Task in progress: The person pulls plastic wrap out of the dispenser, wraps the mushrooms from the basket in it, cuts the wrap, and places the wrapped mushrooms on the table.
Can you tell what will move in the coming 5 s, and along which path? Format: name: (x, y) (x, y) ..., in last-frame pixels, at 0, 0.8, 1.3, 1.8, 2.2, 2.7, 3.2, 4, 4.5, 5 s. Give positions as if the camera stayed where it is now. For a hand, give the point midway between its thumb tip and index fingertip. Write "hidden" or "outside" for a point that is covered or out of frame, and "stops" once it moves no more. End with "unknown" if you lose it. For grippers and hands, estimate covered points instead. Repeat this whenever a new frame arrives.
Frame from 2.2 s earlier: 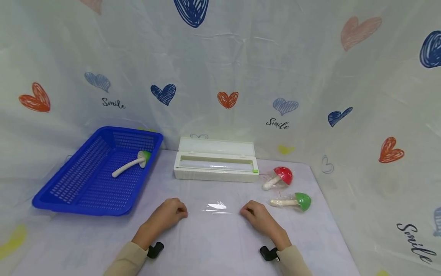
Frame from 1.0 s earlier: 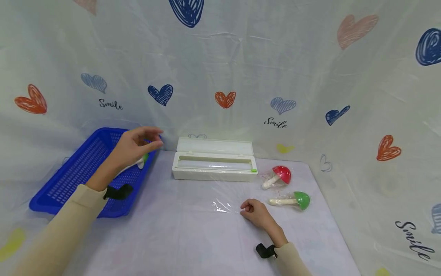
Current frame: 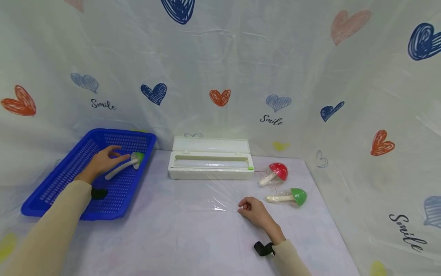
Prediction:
green-capped toy mushroom: (128, 164) (128, 162) (121, 150) (134, 146) (170, 156) (201, 171) (216, 184) (215, 188) stops
left hand: (119, 152) (115, 166) (107, 154) (123, 149) (155, 159) (191, 173) (207, 185) (207, 191) (208, 195) (206, 196)
right hand: (237, 211) (238, 211) (236, 212) (237, 213) (237, 213) (237, 213) (236, 213) (245, 210) (237, 187) (225, 179)

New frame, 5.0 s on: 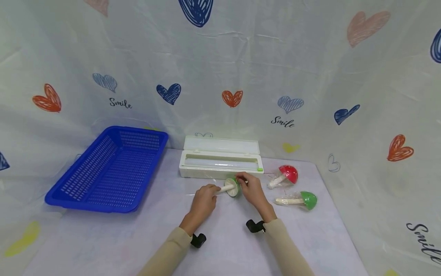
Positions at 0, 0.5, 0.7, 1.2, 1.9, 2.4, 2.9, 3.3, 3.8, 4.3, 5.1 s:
green-capped toy mushroom: (225, 188) (223, 188) (222, 187) (222, 187) (222, 185) (222, 183) (221, 182) (221, 177) (222, 176) (225, 172) (228, 165)
clear plastic wrap sheet: (220, 192) (218, 193) (218, 192) (218, 191) (219, 186) (219, 184) (219, 183) (218, 176) (219, 174) (221, 170) (224, 165)
left hand: (215, 195) (203, 203) (193, 211) (192, 204) (203, 182) (204, 188) (203, 182) (200, 175) (204, 180) (205, 175) (205, 168)
right hand: (234, 179) (232, 182) (232, 183) (231, 182) (232, 181) (234, 184) (235, 181) (231, 178) (229, 175) (233, 170) (238, 166)

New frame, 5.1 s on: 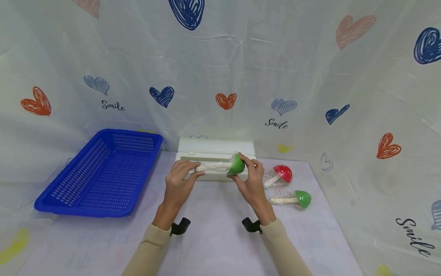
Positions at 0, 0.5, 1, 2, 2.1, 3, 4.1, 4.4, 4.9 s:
green-capped toy mushroom: (223, 166) hidden hidden (224, 190) (223, 191) (223, 183) (220, 186) (217, 188) (224, 183)
clear plastic wrap sheet: (218, 166) (220, 166) (222, 169) (218, 190) (218, 189) (215, 187) (212, 190) (212, 192) (226, 191)
left hand: (199, 170) (200, 169) (202, 172) (201, 195) (200, 196) (193, 189) (184, 193) (206, 196) (216, 185)
right hand: (232, 166) (235, 169) (237, 171) (230, 192) (229, 192) (226, 187) (221, 191) (220, 191) (247, 170)

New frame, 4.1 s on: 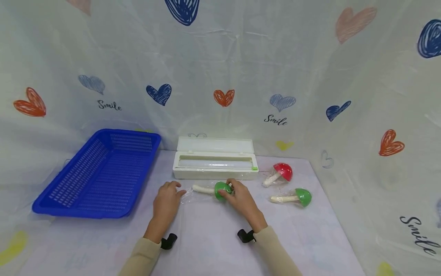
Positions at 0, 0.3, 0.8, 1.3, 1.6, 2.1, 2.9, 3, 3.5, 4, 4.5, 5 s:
green-capped toy mushroom: (213, 191) (211, 192) (222, 193) stops
small green cutter slider: (254, 169) (254, 169) (254, 169) (254, 169) (254, 169) (256, 168) (252, 166) (252, 166) (251, 165) (241, 167) hidden hidden
left hand: (183, 193) (205, 196) (215, 185) (238, 173) (246, 170) (255, 168) (248, 169) (248, 169) (247, 169) (239, 169) (240, 169) (233, 170)
right hand: (220, 190) (220, 190) (247, 169) stops

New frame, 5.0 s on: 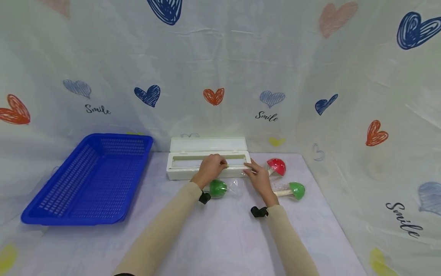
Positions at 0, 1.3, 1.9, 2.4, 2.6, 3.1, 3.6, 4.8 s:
green-capped toy mushroom: (213, 189) (213, 189) (213, 189) (213, 189) (213, 189) (213, 189) (208, 186) (202, 206)
clear plastic wrap sheet: (217, 188) (217, 188) (217, 188) (217, 188) (217, 188) (217, 188) (209, 188) (205, 207)
small green cutter slider: hidden (194, 167) (189, 167) (187, 167) (178, 167) (169, 169) stops
left hand: (226, 168) (191, 168) (185, 168) (182, 168) (174, 168) (173, 171) (197, 189) (194, 212)
right hand: (243, 168) (242, 169) (242, 169) (243, 169) (243, 168) (242, 169) (243, 172) (221, 201)

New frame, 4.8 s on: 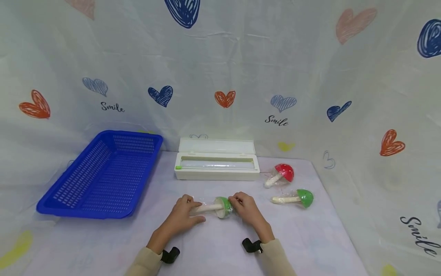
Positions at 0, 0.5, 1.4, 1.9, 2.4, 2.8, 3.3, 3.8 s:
green-capped toy mushroom: (214, 207) (212, 215) (213, 207) (219, 211) (221, 209) (228, 212) (237, 209) hidden
clear plastic wrap sheet: (213, 208) (210, 215) (211, 208) (217, 210) (219, 209) (226, 212) (235, 209) hidden
left hand: (200, 213) (193, 216) (192, 215) (195, 215) (196, 213) (204, 216) (213, 215) unknown
right hand: (228, 203) (228, 215) (230, 205) (237, 204) (240, 205) (247, 205) (255, 204) unknown

